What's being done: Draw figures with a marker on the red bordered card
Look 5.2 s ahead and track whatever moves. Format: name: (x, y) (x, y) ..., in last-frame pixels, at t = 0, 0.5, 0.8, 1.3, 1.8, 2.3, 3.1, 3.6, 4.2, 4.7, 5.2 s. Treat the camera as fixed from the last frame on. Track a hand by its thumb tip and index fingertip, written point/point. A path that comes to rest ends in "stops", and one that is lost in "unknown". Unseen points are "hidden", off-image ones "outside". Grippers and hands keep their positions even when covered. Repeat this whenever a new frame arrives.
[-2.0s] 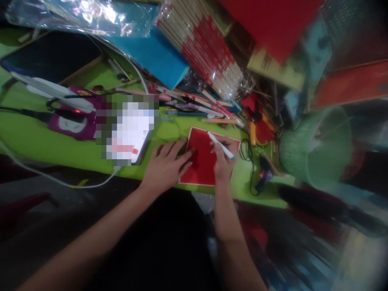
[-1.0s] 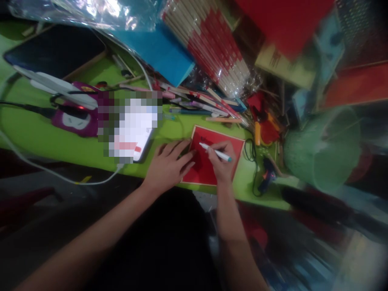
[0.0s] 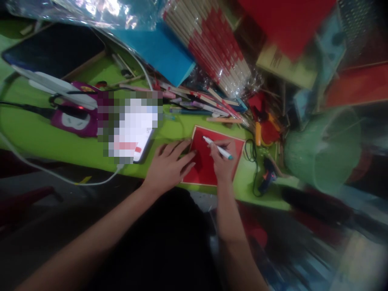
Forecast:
white marker with teal end: (218, 148) (219, 150) (220, 151) (222, 149) (216, 153) (215, 154) (219, 154) (222, 152) (223, 153) (222, 154) (221, 156)
right hand: (212, 143)/(216, 145) (212, 145)/(215, 149) (213, 145)/(217, 149) (216, 144)/(219, 147) (208, 149)/(212, 151) (207, 149)/(211, 152) (210, 150)/(214, 152) (215, 147)/(218, 150) (216, 150)/(221, 152) stops

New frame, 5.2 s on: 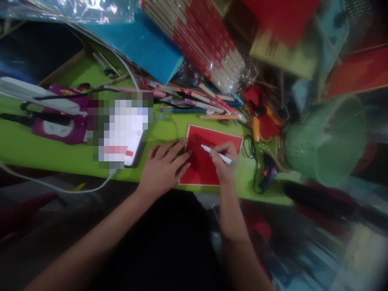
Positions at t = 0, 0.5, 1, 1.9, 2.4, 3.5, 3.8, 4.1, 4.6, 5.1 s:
white marker with teal end: (218, 154) (221, 155) (222, 152) (221, 142) (221, 144) (217, 146) (220, 145) (220, 144) (220, 144) (217, 144)
right hand: (212, 150)/(216, 153) (215, 150)/(218, 153) (216, 148)/(220, 151) (214, 139)/(216, 138) (215, 139)/(219, 143) (210, 142)/(213, 146) (214, 141)/(216, 144) (215, 139)/(218, 144) (215, 139)/(217, 143) (210, 140)/(213, 143)

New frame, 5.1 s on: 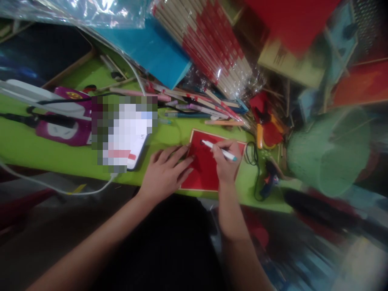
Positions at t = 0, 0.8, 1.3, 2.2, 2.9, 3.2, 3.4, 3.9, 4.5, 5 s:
white marker with teal end: (220, 150) (220, 152) (221, 151) (226, 156) stops
right hand: (214, 146)/(216, 149) (214, 147)/(217, 151) (215, 147)/(217, 151) (220, 151)/(224, 155) (218, 152)/(221, 157) stops

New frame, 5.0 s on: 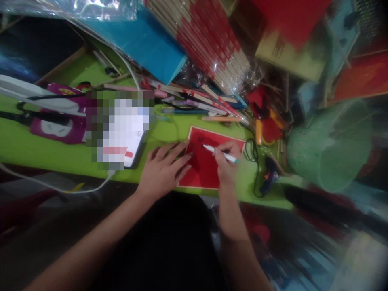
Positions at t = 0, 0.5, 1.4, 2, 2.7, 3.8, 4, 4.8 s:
right hand: (215, 148)/(218, 152) (216, 149)/(218, 153) (217, 149)/(219, 154) (210, 150)/(215, 153) (210, 149)/(214, 153) (208, 150)/(211, 154) stops

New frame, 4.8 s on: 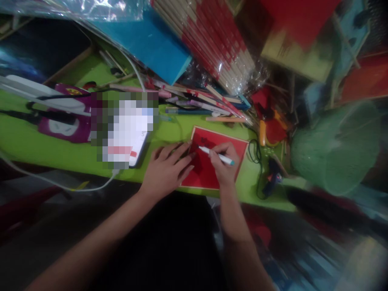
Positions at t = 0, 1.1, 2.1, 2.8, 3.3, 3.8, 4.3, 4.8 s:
white marker with teal end: (218, 155) (233, 147) (223, 148) stops
right hand: (210, 150)/(214, 154) (230, 145)/(230, 143) (216, 145)/(221, 146) (215, 145)/(219, 147) (214, 144)/(219, 146) (216, 143)/(219, 145) stops

